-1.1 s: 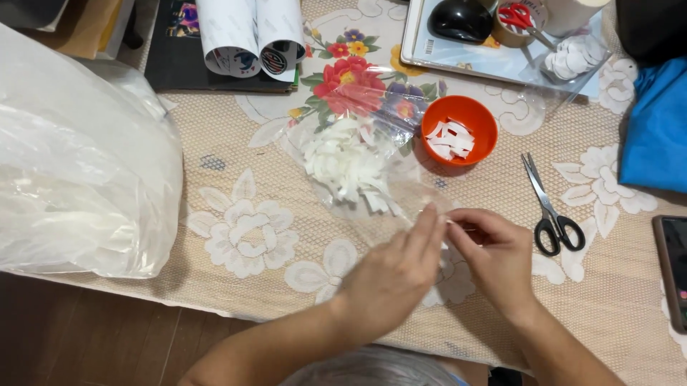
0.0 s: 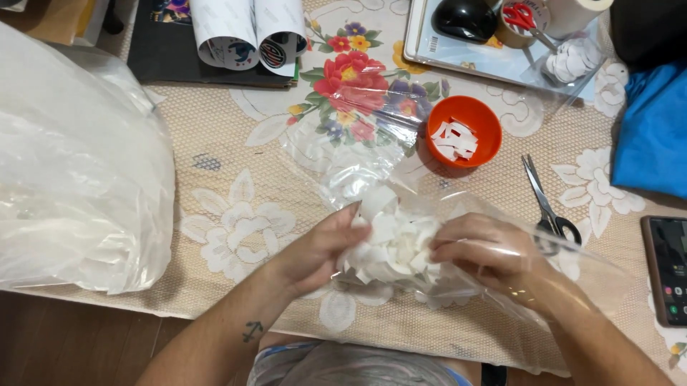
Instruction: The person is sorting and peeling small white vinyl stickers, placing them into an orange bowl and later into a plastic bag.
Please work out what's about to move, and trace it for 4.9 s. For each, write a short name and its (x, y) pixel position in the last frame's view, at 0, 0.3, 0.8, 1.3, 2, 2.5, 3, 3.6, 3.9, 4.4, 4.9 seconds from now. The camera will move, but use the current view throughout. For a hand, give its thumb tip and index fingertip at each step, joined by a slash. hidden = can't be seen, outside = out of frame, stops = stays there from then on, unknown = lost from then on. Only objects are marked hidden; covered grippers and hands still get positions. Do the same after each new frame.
clear plastic bag of white paper scraps: (435, 249) (447, 249) (449, 254) (451, 248) (458, 254) (457, 251) (455, 252) (449, 248) (456, 245) (460, 249) (453, 251)
left hand: (363, 229)/(384, 210) (385, 264)/(400, 211) (374, 244)/(390, 207) (380, 257)/(393, 232) (377, 256)/(393, 246) (373, 253)/(388, 233) (369, 254)/(385, 233) (367, 254)/(388, 239) (367, 253)/(382, 229) (368, 253)/(383, 224) (364, 248)/(382, 226)
right hand: (449, 259)/(435, 261) (462, 250)/(448, 246) (444, 302)/(428, 268) (462, 266)/(448, 250) (448, 272)/(433, 243) (459, 229)/(450, 263) (479, 238)/(453, 207) (427, 257)/(415, 232) (454, 230)/(440, 223) (482, 201)/(440, 213) (448, 273)/(417, 238)

